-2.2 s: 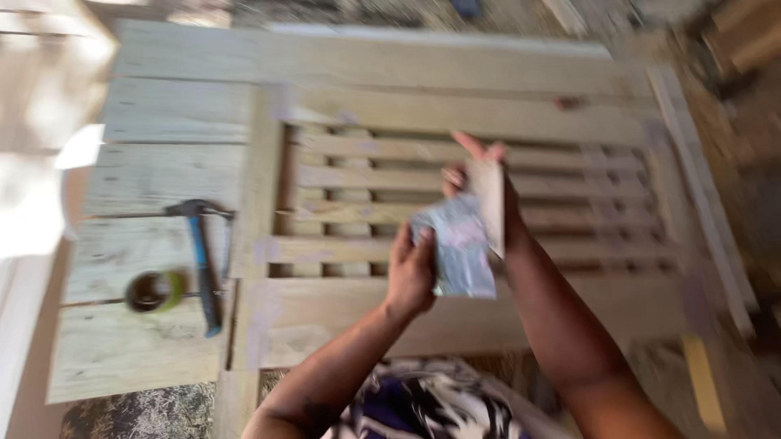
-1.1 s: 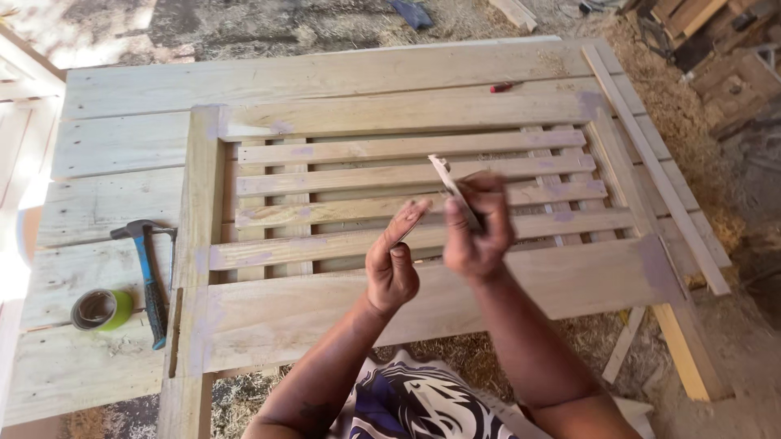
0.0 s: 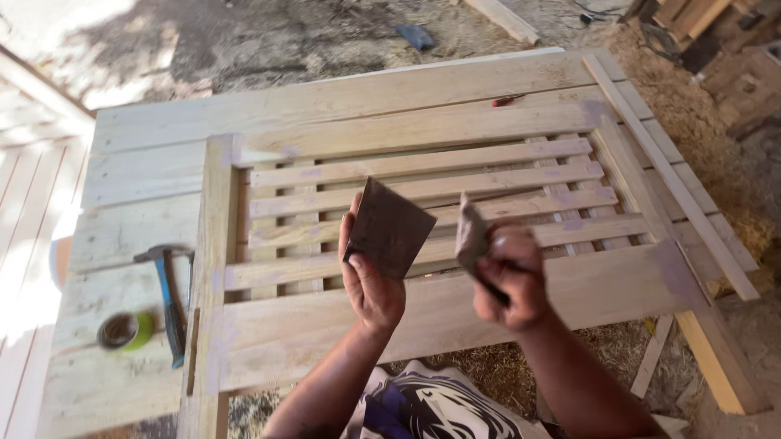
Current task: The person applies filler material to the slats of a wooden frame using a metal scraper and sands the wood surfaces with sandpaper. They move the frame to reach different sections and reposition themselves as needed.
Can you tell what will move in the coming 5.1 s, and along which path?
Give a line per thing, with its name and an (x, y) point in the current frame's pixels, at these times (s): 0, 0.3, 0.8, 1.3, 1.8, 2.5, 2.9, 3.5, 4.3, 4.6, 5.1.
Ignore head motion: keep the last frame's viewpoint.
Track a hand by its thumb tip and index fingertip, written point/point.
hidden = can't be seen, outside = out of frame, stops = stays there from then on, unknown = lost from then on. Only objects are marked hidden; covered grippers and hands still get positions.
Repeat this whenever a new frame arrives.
large metal scraper plate: (389, 228) (424, 258) (365, 257) (422, 291) (424, 294) (460, 303) (407, 282) (266, 270) (332, 364) (328, 362) (313, 361)
small metal scraper: (473, 244) (438, 276) (510, 274) (429, 284) (430, 243) (453, 267) (465, 280) (351, 239) (379, 219) (401, 211) (282, 228)
left hand: (358, 261)/(349, 216) (419, 306)/(418, 245) (365, 240)/(385, 235) (415, 250)/(425, 259) (399, 273)/(405, 259) (437, 283)/(442, 271) (395, 278)/(389, 260) (248, 280)/(244, 275) (320, 379)/(310, 377) (317, 378)/(306, 376) (303, 376)/(295, 371)
right hand: (468, 262)/(483, 262) (430, 295)/(443, 291) (507, 311)/(521, 300) (431, 324)/(442, 314) (423, 207)/(422, 174) (485, 258)/(472, 238) (477, 295)/(466, 287) (358, 234)/(349, 241) (390, 219)/(380, 230) (414, 208)/(407, 220) (284, 224)/(283, 235)

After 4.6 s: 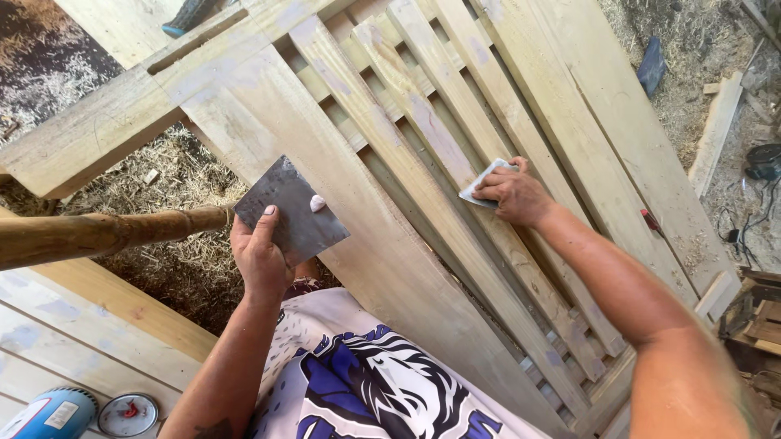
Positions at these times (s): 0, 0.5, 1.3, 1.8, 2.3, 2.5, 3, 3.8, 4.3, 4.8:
large metal scraper plate: (292, 211) (281, 193) (305, 211) (323, 244) (325, 249) (334, 246) (467, 298) (463, 292) (492, 340) (503, 314)
small metal scraper: (486, 184) (398, 56) (453, 142) (506, 223) (482, 198) (522, 218) (475, 351) (507, 348) (524, 365) (541, 381)
left hand: (269, 211)/(262, 196) (260, 193)/(258, 179) (285, 208)/(282, 195) (304, 240)/(303, 224) (305, 244)/(304, 228) (318, 243)/(316, 227) (452, 274)/(459, 258) (444, 283)/(443, 256) (490, 320)/(495, 298) (499, 297)/(504, 282)
right hand: (496, 197)/(478, 196) (406, 56)/(391, 63) (458, 155)/(445, 156) (508, 227)/(498, 223) (486, 211)/(485, 205) (522, 225)/(526, 213) (504, 290)/(505, 249) (505, 353)/(510, 333) (542, 329)/(526, 287) (535, 383)/(539, 377)

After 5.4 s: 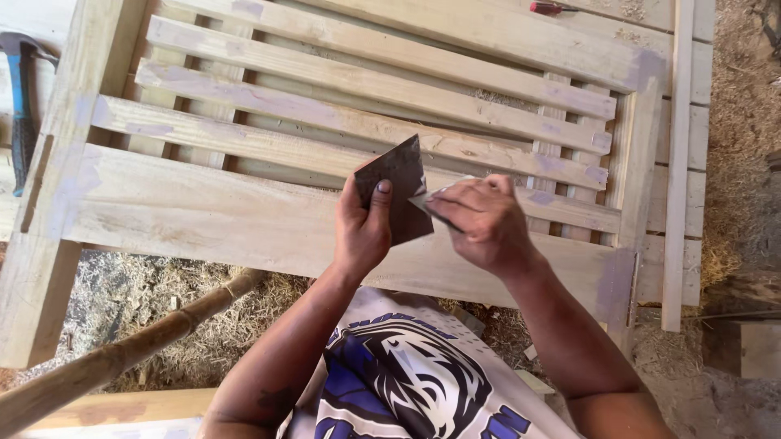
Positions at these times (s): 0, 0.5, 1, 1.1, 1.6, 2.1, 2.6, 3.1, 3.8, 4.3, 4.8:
large metal scraper plate: (395, 191) (326, 210) (326, 223) (325, 224) (322, 224) (324, 227) (323, 224) (325, 222) (325, 221) (324, 223) (328, 185)
small metal scraper: (437, 205) (474, 148) (478, 142) (470, 154) (439, 163) (434, 158) (454, 137) (528, 157) (491, 162) (449, 141) (390, 184)
left hand: (382, 182)/(383, 166) (308, 203)/(307, 194) (310, 217)/(311, 213) (310, 217)/(312, 212) (307, 218)/(309, 212) (309, 219)/(312, 213) (310, 217)/(313, 212) (310, 218)/(311, 212) (308, 218)/(309, 211) (307, 219)/(309, 212) (304, 194)/(292, 172)
right hand: (446, 211)/(431, 207) (486, 149)/(470, 150) (488, 150)/(478, 150) (481, 155)/(468, 153) (452, 168)/(439, 161) (444, 162)/(433, 155) (461, 152)/(450, 155) (541, 174)/(521, 173) (498, 175)/(487, 162) (453, 151)/(457, 147) (391, 200)/(385, 173)

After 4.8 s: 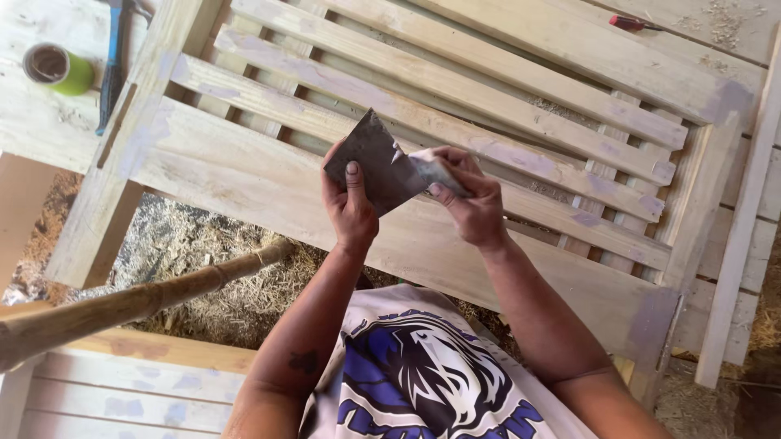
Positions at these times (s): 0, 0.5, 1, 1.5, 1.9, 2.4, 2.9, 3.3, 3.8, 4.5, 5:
large metal scraper plate: (375, 165) (390, 140) (339, 72) (335, 89) (326, 89) (327, 91) (325, 89) (312, 90) (306, 93) (338, 49) (414, 108)
small metal scraper: (437, 173) (448, 159) (468, 183) (468, 171) (494, 185) (502, 177) (501, 178) (485, 186) (511, 174) (408, 113) (490, 116)
left hand: (351, 169)/(343, 147) (368, 135)/(365, 110) (317, 52)/(320, 36) (320, 67)/(329, 58) (313, 67)/(322, 61) (314, 69)/(324, 64) (310, 66)/(320, 60) (297, 68)/(307, 61) (289, 73)/(298, 66) (314, 47)/(317, 25) (395, 131)/(383, 107)
right hand: (434, 189)/(433, 161) (458, 179)/(439, 159) (475, 184)/(482, 174) (478, 173)/(484, 174) (508, 187)/(514, 190) (522, 181)/(527, 184) (524, 181)/(529, 183) (501, 189)/(506, 193) (528, 177)/(532, 179) (406, 117)/(404, 97) (495, 114)/(503, 102)

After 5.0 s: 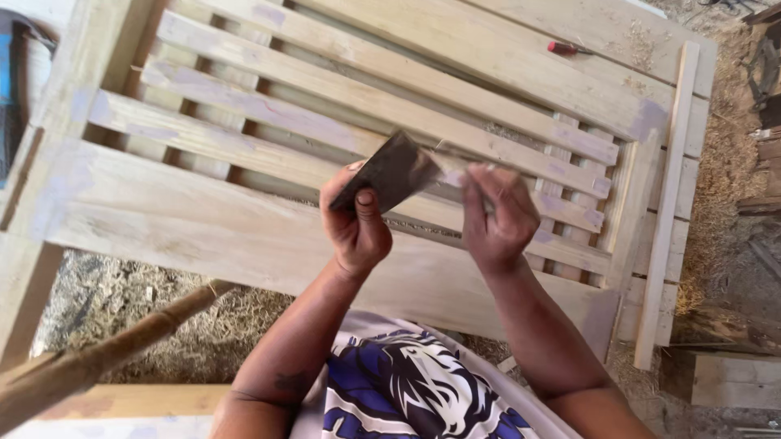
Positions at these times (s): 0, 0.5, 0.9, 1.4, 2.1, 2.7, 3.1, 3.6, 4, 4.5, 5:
large metal scraper plate: (387, 173) (322, 249) (310, 263) (316, 267) (306, 279) (297, 288) (302, 284) (401, 258) (409, 267) (357, 233) (238, 158)
small metal scraper: (461, 178) (472, 174) (469, 154) (461, 152) (465, 154) (473, 154) (415, 145) (432, 221) (477, 240) (461, 222) (287, 142)
left hand: (369, 197)/(355, 174) (303, 262)/(287, 243) (290, 280)/(273, 260) (296, 282)/(281, 262) (287, 293)/(274, 274) (278, 301)/(264, 283) (284, 296)/(273, 279) (372, 246)/(370, 223) (386, 245)/(387, 222) (335, 219)/(335, 186) (224, 149)/(226, 113)
right hand: (466, 174)/(474, 167) (473, 175)/(475, 166) (466, 157)/(469, 147) (457, 153)/(460, 139) (460, 154)/(461, 143) (477, 153)/(474, 151) (415, 140)/(423, 139) (425, 180)/(384, 145) (481, 205)/(448, 168) (458, 211)/(462, 198) (309, 147)/(286, 147)

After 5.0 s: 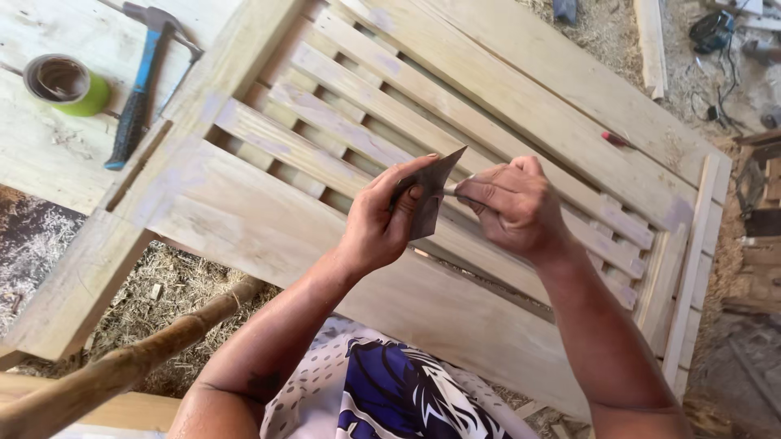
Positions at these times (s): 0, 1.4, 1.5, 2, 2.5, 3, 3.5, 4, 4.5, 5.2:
large metal scraper plate: (427, 194) (197, 34) (195, 34) (197, 32) (196, 29) (283, 43) (318, 37) (280, 128) (275, 223) (276, 224)
small metal scraper: (459, 188) (335, 39) (344, 25) (342, 6) (363, 43) (335, 77) (383, 53) outside outside outside
left hand: (416, 184)/(431, 156) (174, 16)/(184, 12) (174, 17)/(184, 13) (174, 16)/(185, 14) (174, 12)/(182, 6) (264, 38)/(264, 22) (306, 30)/(308, 10) (260, 124)/(262, 114) (262, 219)/(272, 213) (261, 219)/(274, 213)
right hand: (473, 195)/(461, 193) (336, 40)/(333, 36) (345, 35)/(337, 29) (343, 1)/(334, 7) (365, 32)/(356, 39) (342, 91)/(328, 63) (404, 56)/(381, 49) outside (424, 9)/(406, 15) outside

